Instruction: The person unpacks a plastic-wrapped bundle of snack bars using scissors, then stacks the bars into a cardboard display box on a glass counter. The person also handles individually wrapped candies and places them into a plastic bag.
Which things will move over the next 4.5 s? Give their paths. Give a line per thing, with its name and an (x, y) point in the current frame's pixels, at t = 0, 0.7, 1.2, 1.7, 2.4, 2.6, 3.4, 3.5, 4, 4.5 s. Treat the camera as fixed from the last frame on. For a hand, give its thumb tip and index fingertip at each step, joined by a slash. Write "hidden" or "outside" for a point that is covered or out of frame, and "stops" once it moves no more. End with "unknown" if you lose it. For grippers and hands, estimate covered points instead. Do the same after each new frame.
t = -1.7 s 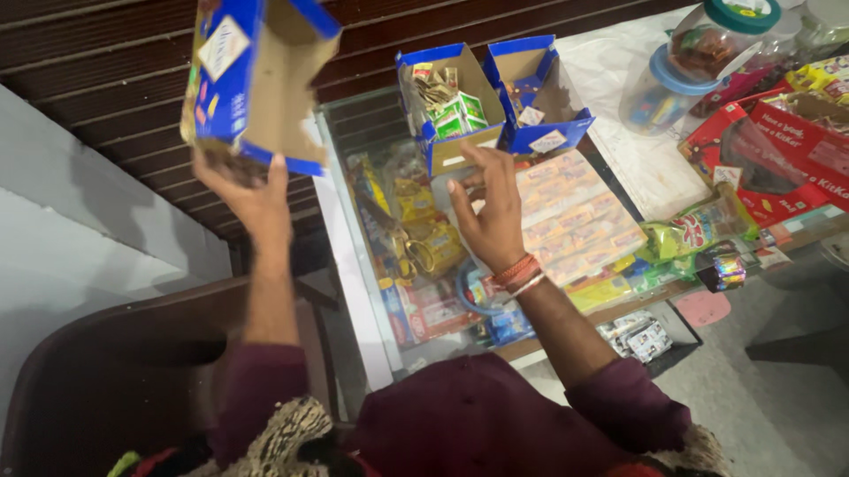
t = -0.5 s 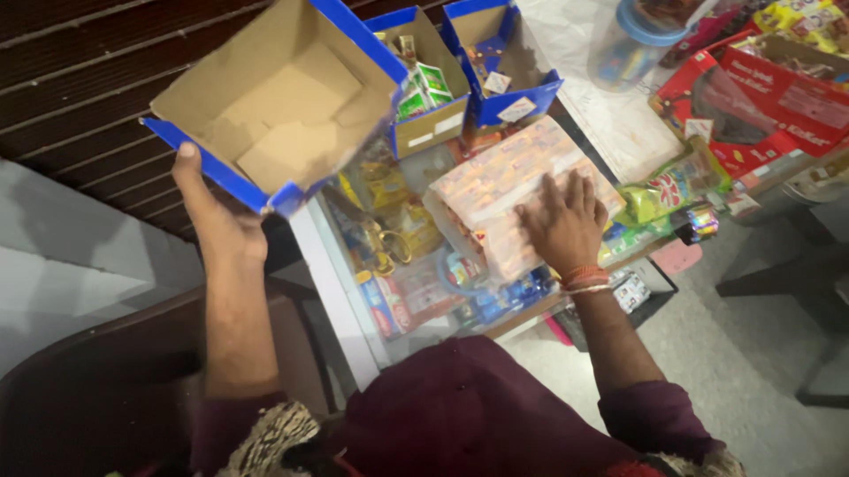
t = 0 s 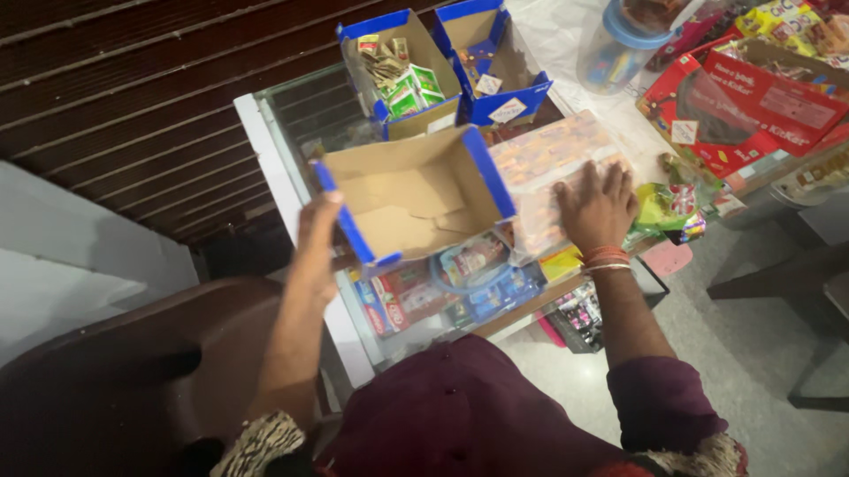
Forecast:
blue cardboard display box: (414, 196) (422, 182) (424, 214) (422, 209) (471, 186) (465, 188) (473, 187) (473, 187) (473, 187) (434, 171)
plastic-wrapped bundle of snack bars: (557, 183) (566, 183) (549, 187) (547, 190) (593, 170) (596, 169) (609, 163) (609, 163) (609, 163) (599, 172)
green snack packet: (666, 207) (697, 200) (597, 309) (556, 352) stops
left hand: (329, 199)/(337, 196) (334, 178)/(355, 174) (347, 200)/(366, 198) (349, 197)/(369, 195) (398, 179)/(407, 178) (376, 171)/(385, 173) (266, 116)/(244, 86) (267, 137)/(258, 118) (412, 241)/(403, 209) (431, 237)/(425, 227)
right hand: (557, 187)/(590, 161) (611, 182)/(647, 165) (598, 171)/(615, 185) (587, 166)/(609, 169) (639, 145)/(657, 145) (654, 159)/(678, 143) (609, 201)/(622, 191) stops

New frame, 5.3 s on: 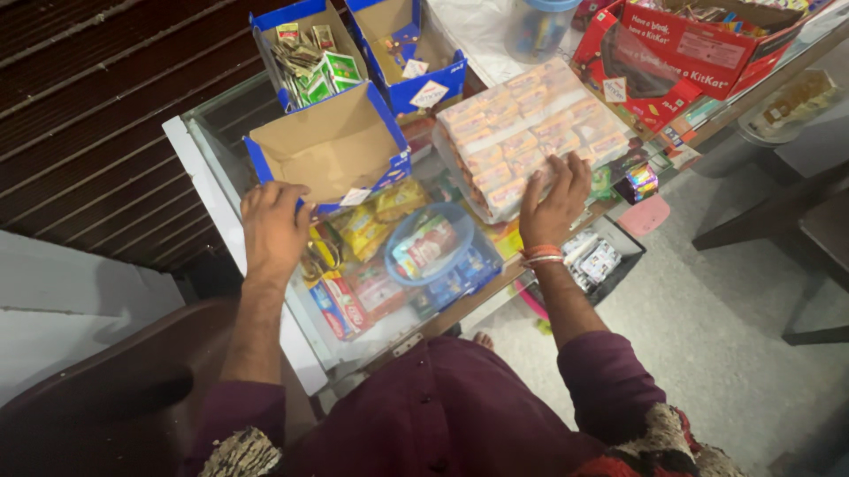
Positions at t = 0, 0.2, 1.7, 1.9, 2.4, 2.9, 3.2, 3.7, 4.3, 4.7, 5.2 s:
blue cardboard display box: (329, 151) (329, 154) (321, 150) (321, 150) (321, 150) (321, 150) (321, 150) (321, 150) (329, 152) (357, 169) (362, 170)
small orange snack bar: hidden hidden (440, 190) (434, 195) (413, 216) (369, 177) (301, 135) (308, 164) (316, 197) (316, 197) (322, 178)
small orange snack bar: hidden hidden (455, 205) (445, 210) (425, 204) (395, 216) (361, 158) (343, 153) (353, 169) (361, 193) (357, 180)
left hand: (310, 208)/(305, 191) (317, 206)/(309, 188) (455, 224)/(423, 179) (452, 228)/(417, 180) (423, 238)/(406, 189) (357, 183)/(345, 156) (311, 143)/(296, 127) (324, 155)/(317, 137) (284, 165)/(279, 155) (300, 172)/(296, 146) (304, 171)/(301, 148)
right hand: (537, 174)/(554, 159) (538, 175)/(554, 158) (538, 175)/(553, 159) (536, 173)/(552, 157) (420, 201)/(425, 178) (388, 190)/(384, 168) (360, 164)/(358, 142) (331, 153)/(343, 132) (338, 174)/(357, 140) (344, 216)/(334, 164) (344, 199)/(341, 152)

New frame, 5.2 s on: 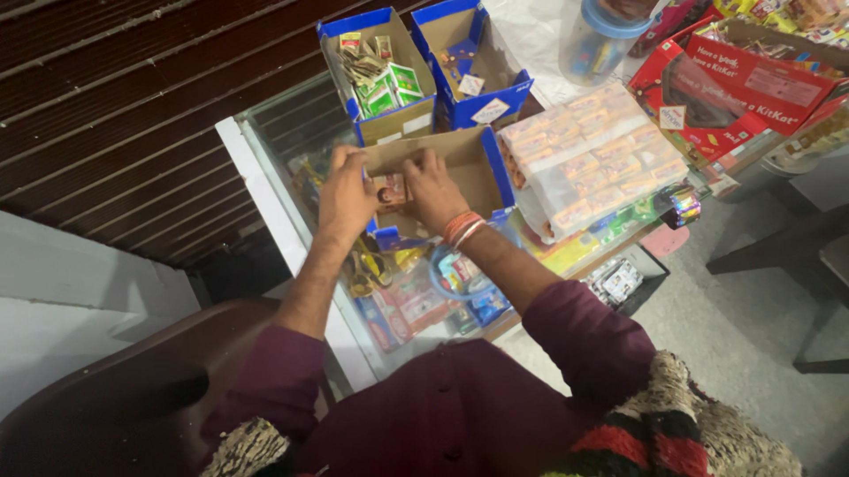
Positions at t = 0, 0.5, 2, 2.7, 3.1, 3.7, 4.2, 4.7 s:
blue cardboard display box: (431, 186) (427, 179) (413, 184) stops
small orange snack bar: hidden hidden hidden (525, 211) (475, 197) (433, 143) (434, 174) (437, 170)
small orange snack bar: hidden hidden hidden (544, 230) (489, 228) (393, 184) (371, 180) (371, 180)
left hand: (366, 182)/(366, 158) (364, 183)/(362, 163) (552, 179)/(511, 142) (534, 250)/(514, 205) (479, 248)/(463, 201) (408, 196)/(366, 149) (385, 191)/(347, 148) (386, 192)/(353, 152)
right hand: (400, 211)/(402, 164) (405, 198)/(421, 162) unknown

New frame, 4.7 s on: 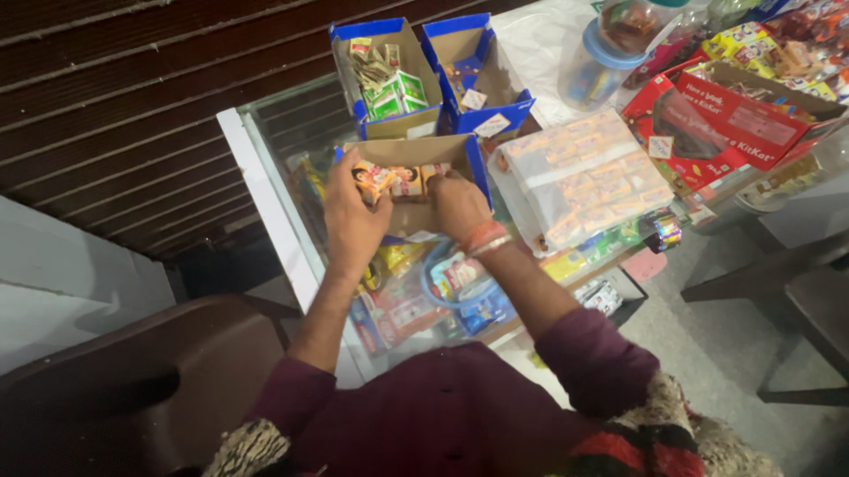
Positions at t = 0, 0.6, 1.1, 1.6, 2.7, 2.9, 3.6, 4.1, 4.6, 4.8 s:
small orange snack bar: (373, 180) (404, 186) (370, 169) (400, 189) (385, 221) stops
left hand: (386, 193)/(357, 151) (414, 198)/(404, 169) (386, 187)/(370, 151) (410, 216)/(399, 178) (359, 212)/(359, 193) (360, 209)/(362, 194) (457, 228)/(459, 211) (534, 243)/(544, 214) (532, 236)/(525, 197) (547, 215)/(533, 169)
right hand: (436, 193)/(435, 190) (542, 193)/(551, 184) (538, 192)/(544, 181) (402, 177)/(397, 176) (413, 221)/(412, 216) (401, 229)/(407, 232) (560, 180)/(555, 167) (576, 205)/(580, 180) stops

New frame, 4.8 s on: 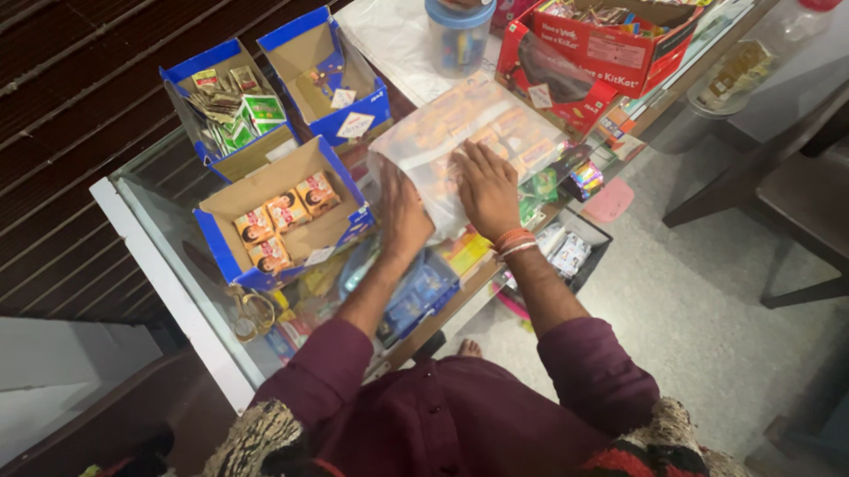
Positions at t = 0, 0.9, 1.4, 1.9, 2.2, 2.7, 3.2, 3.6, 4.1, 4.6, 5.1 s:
small orange snack bar: hidden hidden hidden (399, 245) (322, 234) (265, 207) (305, 237) (295, 243) (291, 245) stops
small orange snack bar: hidden hidden hidden (402, 269) (340, 266) (279, 253) (202, 243) (224, 244) (270, 207) (333, 225) (319, 235)
left hand: (440, 198)/(406, 155) (424, 188)/(390, 160) (425, 202)/(409, 174) (405, 277)/(396, 228) (342, 279)/(321, 230) (291, 271)/(235, 216) (189, 240)/(201, 215) (218, 235)/(213, 230) (289, 228)/(236, 188) (317, 264)/(294, 246) (308, 260)/(296, 244)
right hand: (461, 182)/(458, 154) (459, 180)/(456, 152) (461, 180)/(456, 152) (460, 179)/(459, 150) (372, 190)/(381, 170) (284, 191)/(286, 185) (302, 218)/(304, 210) (299, 227)/(299, 205) (285, 197)/(288, 182) (334, 206)/(333, 192) (334, 177)/(331, 165)

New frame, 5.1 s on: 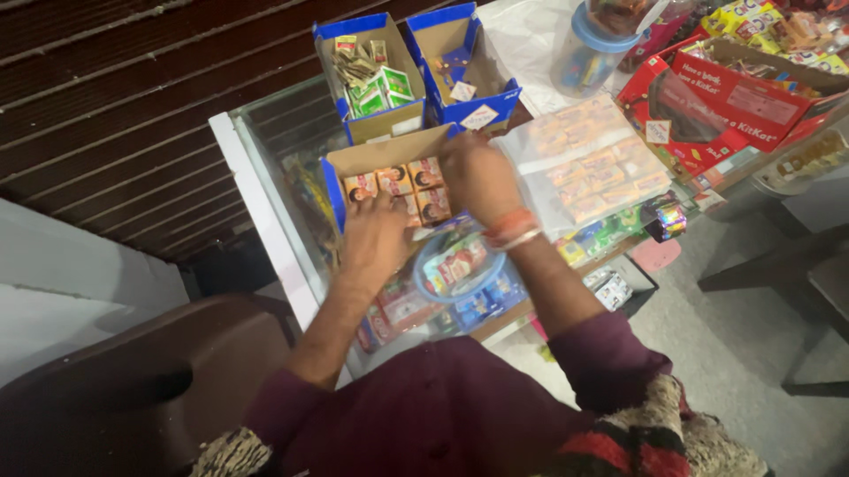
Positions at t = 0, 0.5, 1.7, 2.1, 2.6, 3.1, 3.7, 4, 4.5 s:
bunch of orange snack bars: hidden hidden hidden hidden (508, 217) (514, 236) (404, 203) (355, 189) (305, 183)
small orange snack bar: hidden hidden hidden hidden (527, 236) (540, 249) (446, 213) (409, 192) (396, 172)
left hand: (417, 232)/(409, 214) (509, 237)/(520, 218) (559, 217)/(552, 181) (551, 235)/(522, 181) (531, 255)/(499, 202) (541, 267)/(499, 216) (450, 242)/(371, 183) (366, 198)/(341, 178) (289, 173)/(297, 164)
right hand: (458, 160)/(458, 149) (583, 183)/(596, 156) (592, 186)/(595, 158) (591, 186)/(595, 160) (592, 185)/(595, 159) (589, 185)/(597, 161) (431, 209)/(437, 175) (389, 187)/(399, 165) (386, 166)/(381, 165)

